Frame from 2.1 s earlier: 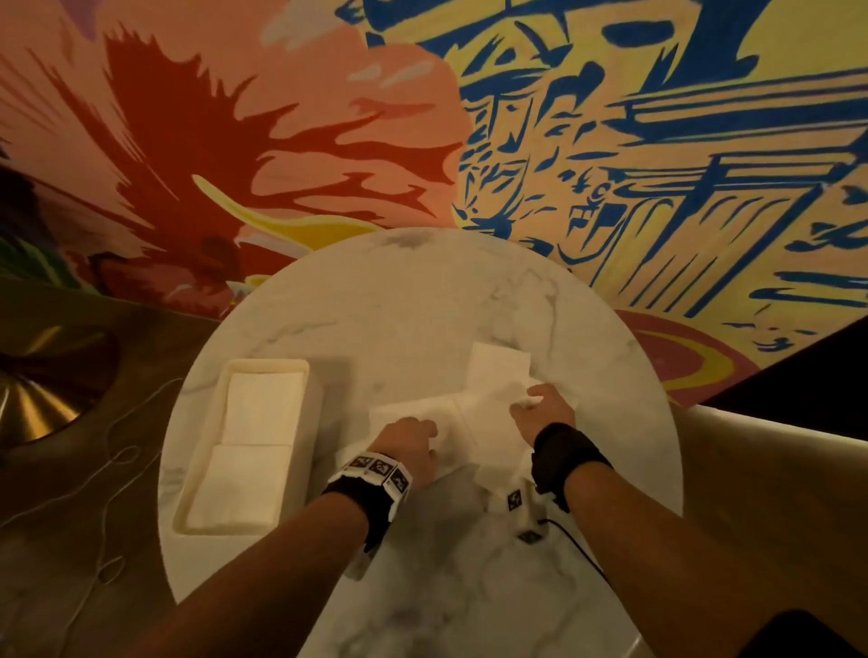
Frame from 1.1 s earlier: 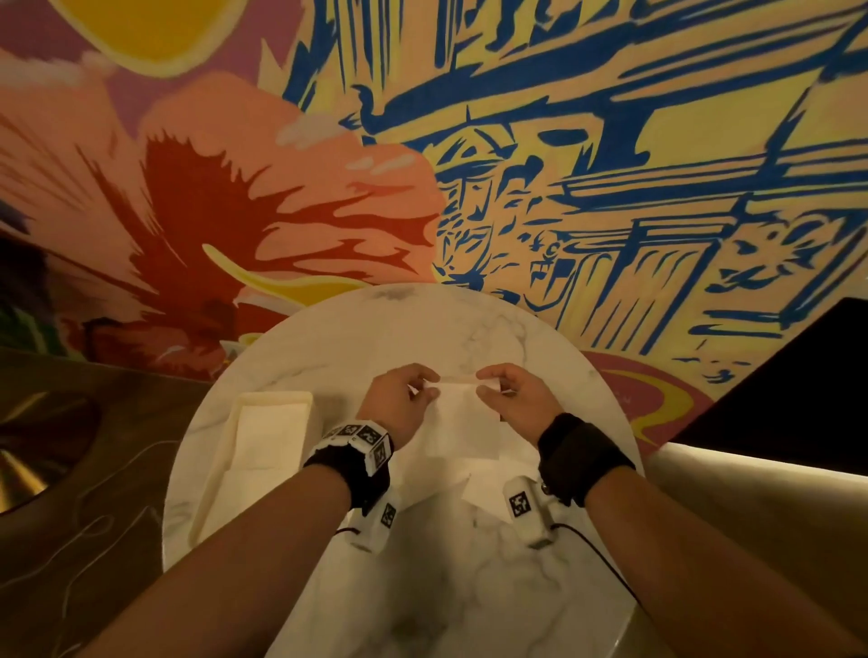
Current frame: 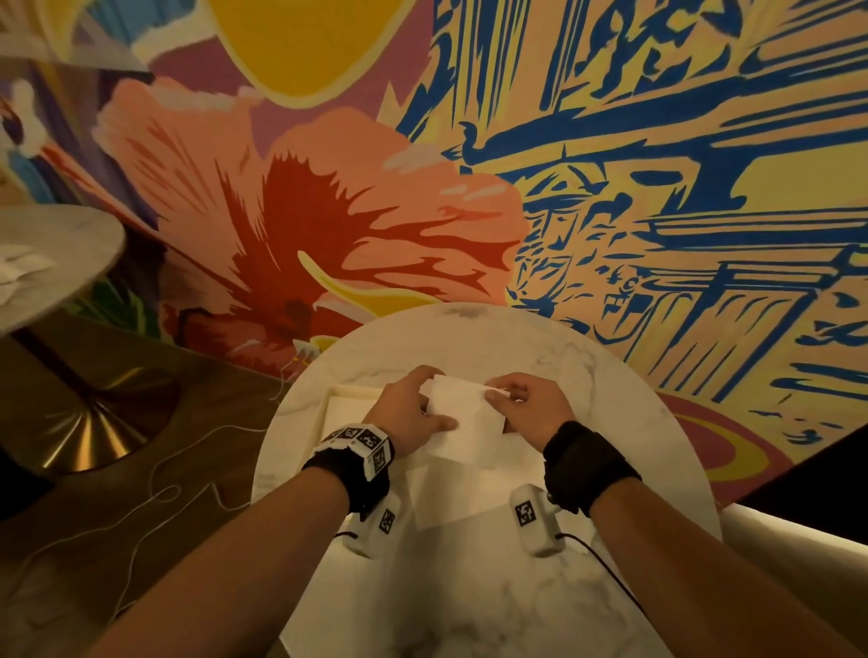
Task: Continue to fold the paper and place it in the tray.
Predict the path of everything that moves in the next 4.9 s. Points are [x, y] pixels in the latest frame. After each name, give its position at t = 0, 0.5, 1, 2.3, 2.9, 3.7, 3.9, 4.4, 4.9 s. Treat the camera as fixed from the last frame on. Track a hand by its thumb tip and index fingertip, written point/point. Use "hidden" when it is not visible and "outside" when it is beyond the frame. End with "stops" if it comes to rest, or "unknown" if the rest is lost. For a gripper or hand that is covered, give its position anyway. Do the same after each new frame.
white paper napkin: [465, 419] [430, 387] [372, 401] [347, 421] stops
white paper napkin: [488, 488] [488, 488] [488, 488] [488, 488] [488, 488] [478, 527] [479, 531] [483, 521] [499, 460]
left hand: [457, 420]/[445, 378] [416, 399]/[400, 352] [338, 418]/[335, 386] [333, 418]/[334, 408] [474, 451]/[473, 428] [480, 489]/[472, 472] [481, 499]/[467, 477] [474, 495]/[468, 489] [489, 447]/[479, 435]
right hand: [486, 395]/[487, 386] [455, 416]/[462, 403] [402, 379]/[405, 376] [354, 425]/[353, 403] [518, 469]/[518, 452] [535, 495]/[526, 470] [531, 517]/[526, 474] [527, 504]/[526, 486] [515, 459]/[528, 443]

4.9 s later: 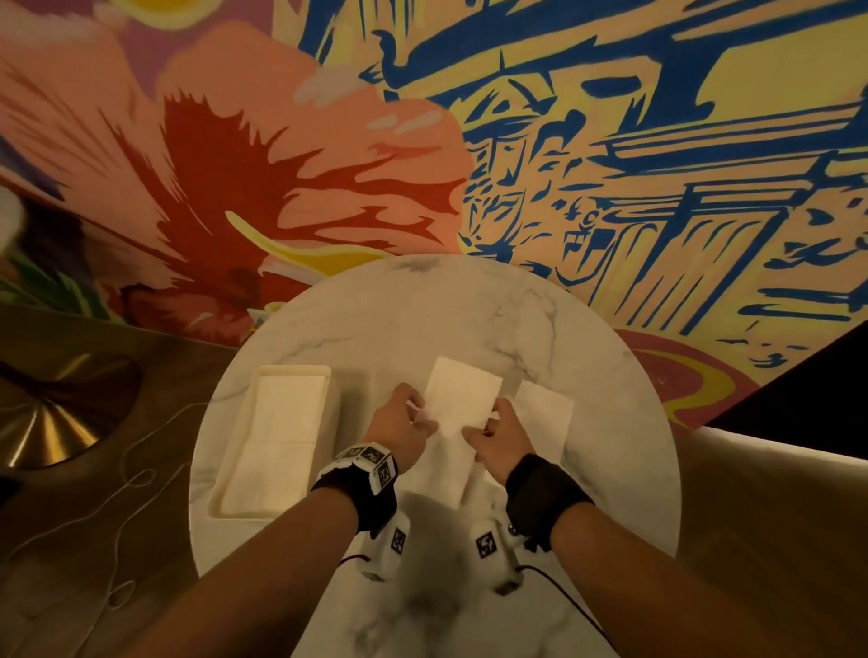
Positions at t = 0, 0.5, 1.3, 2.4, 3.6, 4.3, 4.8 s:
white paper napkin: [453, 425] [422, 407] [374, 403] [300, 408] [265, 475] stops
left hand: [433, 418]/[421, 407] [405, 396]/[397, 383] [366, 391]/[358, 391] [292, 411]/[276, 388] [249, 469]/[267, 420] [255, 459]/[263, 430] [255, 465]/[263, 436]
right hand: [462, 428]/[476, 408] [438, 392]/[458, 362] [393, 388]/[389, 391] [337, 382]/[344, 360] [281, 461]/[293, 428] [291, 442]/[302, 450] [286, 436]/[292, 442]

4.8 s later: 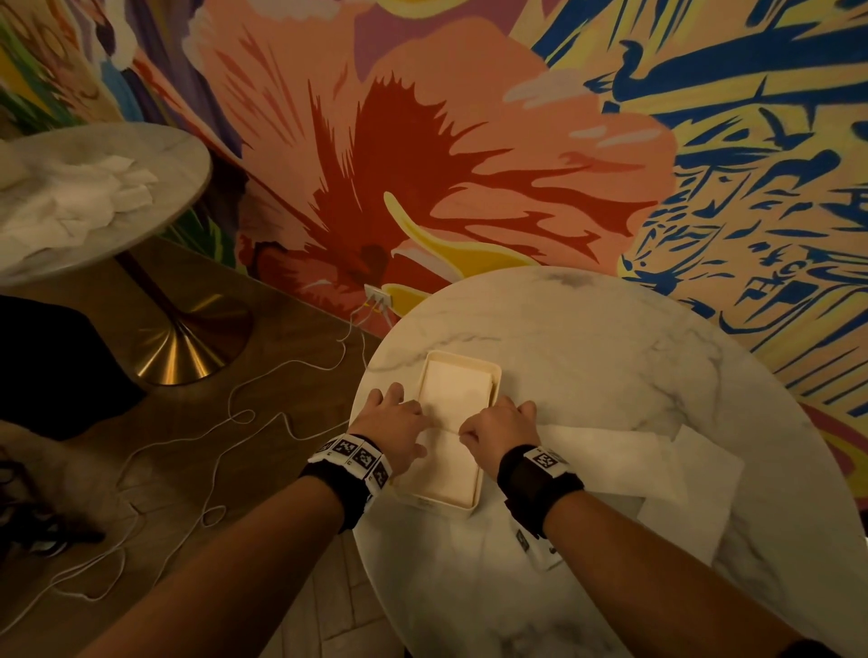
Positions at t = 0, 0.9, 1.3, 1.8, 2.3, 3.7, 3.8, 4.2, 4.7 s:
white paper napkin: [606, 461] [606, 461] [606, 461] [653, 463] [663, 466] [664, 428] [659, 428] [642, 413] [617, 418]
left hand: [431, 446]/[433, 419] [476, 418]/[480, 390] [600, 436]/[598, 408] [598, 465]/[588, 437] [604, 454]/[592, 442] [617, 395]/[617, 372] [616, 389]/[614, 372] [612, 402]/[604, 387] [590, 382]/[580, 364]
right hand: [461, 426]/[460, 432] [515, 402]/[516, 395] [642, 495]/[645, 466] [671, 505]/[662, 468] [695, 497]/[683, 494] [668, 405]/[679, 383] [663, 404]/[663, 385] [635, 400]/[632, 399] [640, 384]/[637, 385]

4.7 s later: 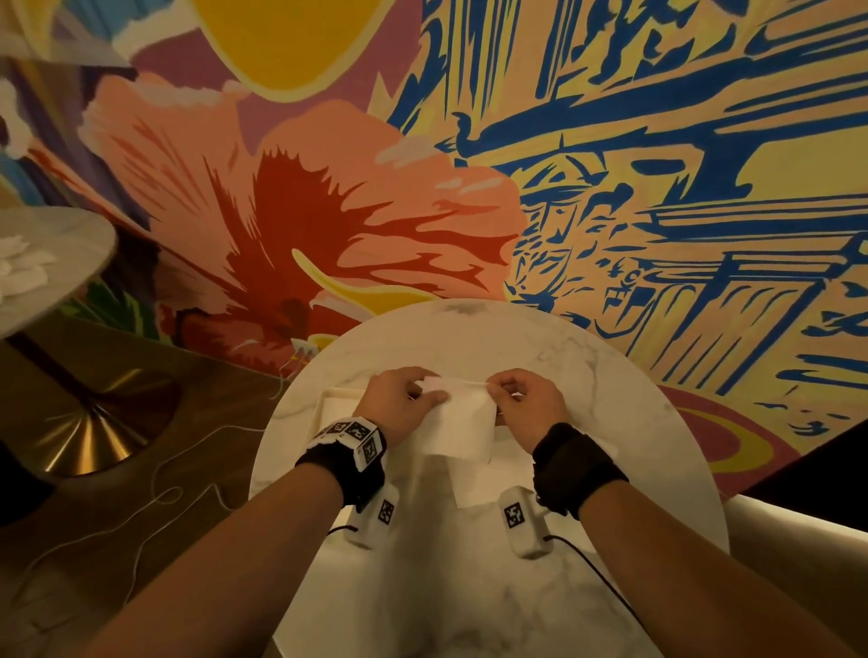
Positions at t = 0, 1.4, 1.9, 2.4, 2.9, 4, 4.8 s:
white paper napkin: [457, 418] [345, 424] stops
white paper napkin: [488, 478] [488, 478] [488, 478] [488, 478] [488, 478] [525, 471] [499, 450]
left hand: [445, 392]/[439, 378] [331, 432]/[331, 395] [336, 445]/[339, 398] [344, 403]/[345, 379] [485, 445]/[482, 427] [506, 464]/[503, 449] [481, 415]/[483, 418]
right hand: [492, 388]/[486, 389] [371, 405]/[374, 407] [359, 442]/[374, 407] [383, 403]/[389, 385] [541, 496]/[543, 468] [529, 486]/[545, 473] [520, 431]/[518, 428]

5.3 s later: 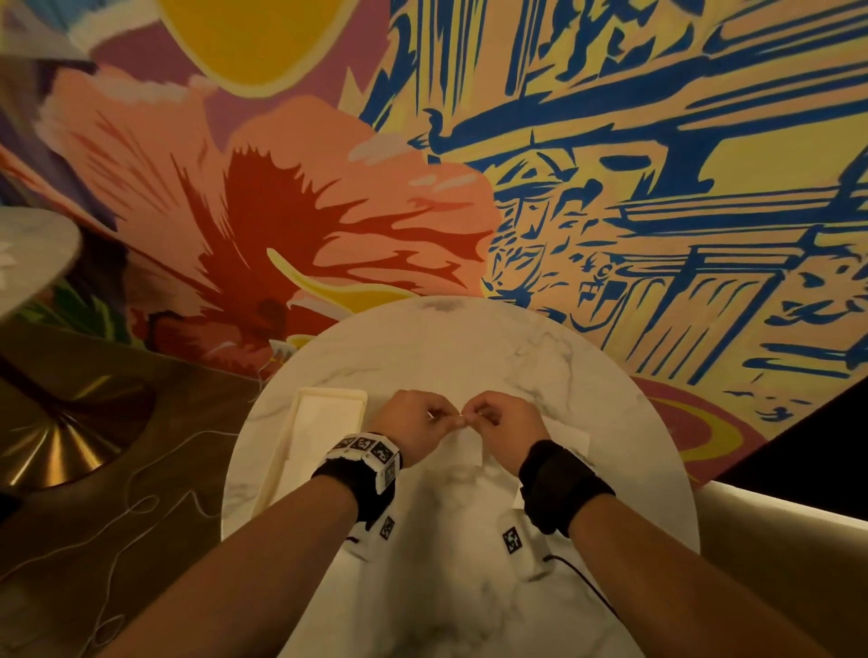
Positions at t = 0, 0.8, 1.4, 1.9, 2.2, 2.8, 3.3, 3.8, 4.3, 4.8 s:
white paper napkin: [461, 441] [409, 390] [334, 417] [300, 483] [306, 485] stops
white paper napkin: [567, 441] [567, 441] [567, 441] [567, 441] [567, 441] [567, 441] [567, 441] [549, 474] [545, 492] [545, 499]
left hand: [465, 415]/[461, 416] [405, 413]/[387, 371] [324, 439]/[313, 401] [274, 458]/[276, 436] [296, 493]/[304, 437] [283, 520]/[300, 454] [312, 461]/[320, 420] [470, 475]/[474, 453] [523, 485]/[523, 456] [539, 504]/[540, 467]
right hand: [468, 416]/[464, 419] [409, 424]/[422, 396] [368, 389]/[370, 388] [336, 451]/[337, 452] [329, 456]/[330, 460] [321, 517]/[342, 473] [333, 453]/[344, 427] [556, 482]/[563, 462] [565, 486]/[559, 487] [560, 502]/[557, 489]

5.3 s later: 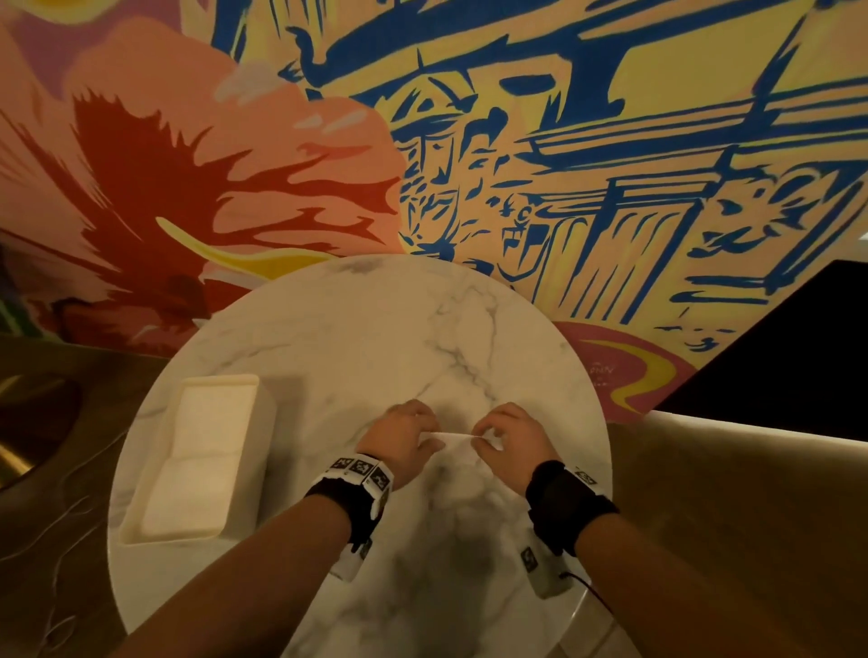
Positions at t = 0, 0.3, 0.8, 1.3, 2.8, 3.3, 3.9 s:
white paper napkin: [453, 440] [421, 429] [307, 454] [215, 407] [120, 415] [129, 413] [131, 411]
left hand: [443, 437]/[440, 430] [426, 419]/[421, 412] [331, 398]/[328, 398] [282, 398]/[276, 374] [190, 442]/[190, 392] [192, 433]/[198, 384] [193, 436]/[194, 388]
right hand: [474, 438]/[474, 434] [440, 417]/[434, 413] [379, 397]/[373, 401] [298, 419]/[309, 401] [217, 417]/[237, 384] [200, 439]/[235, 409] [205, 441]/[234, 403]

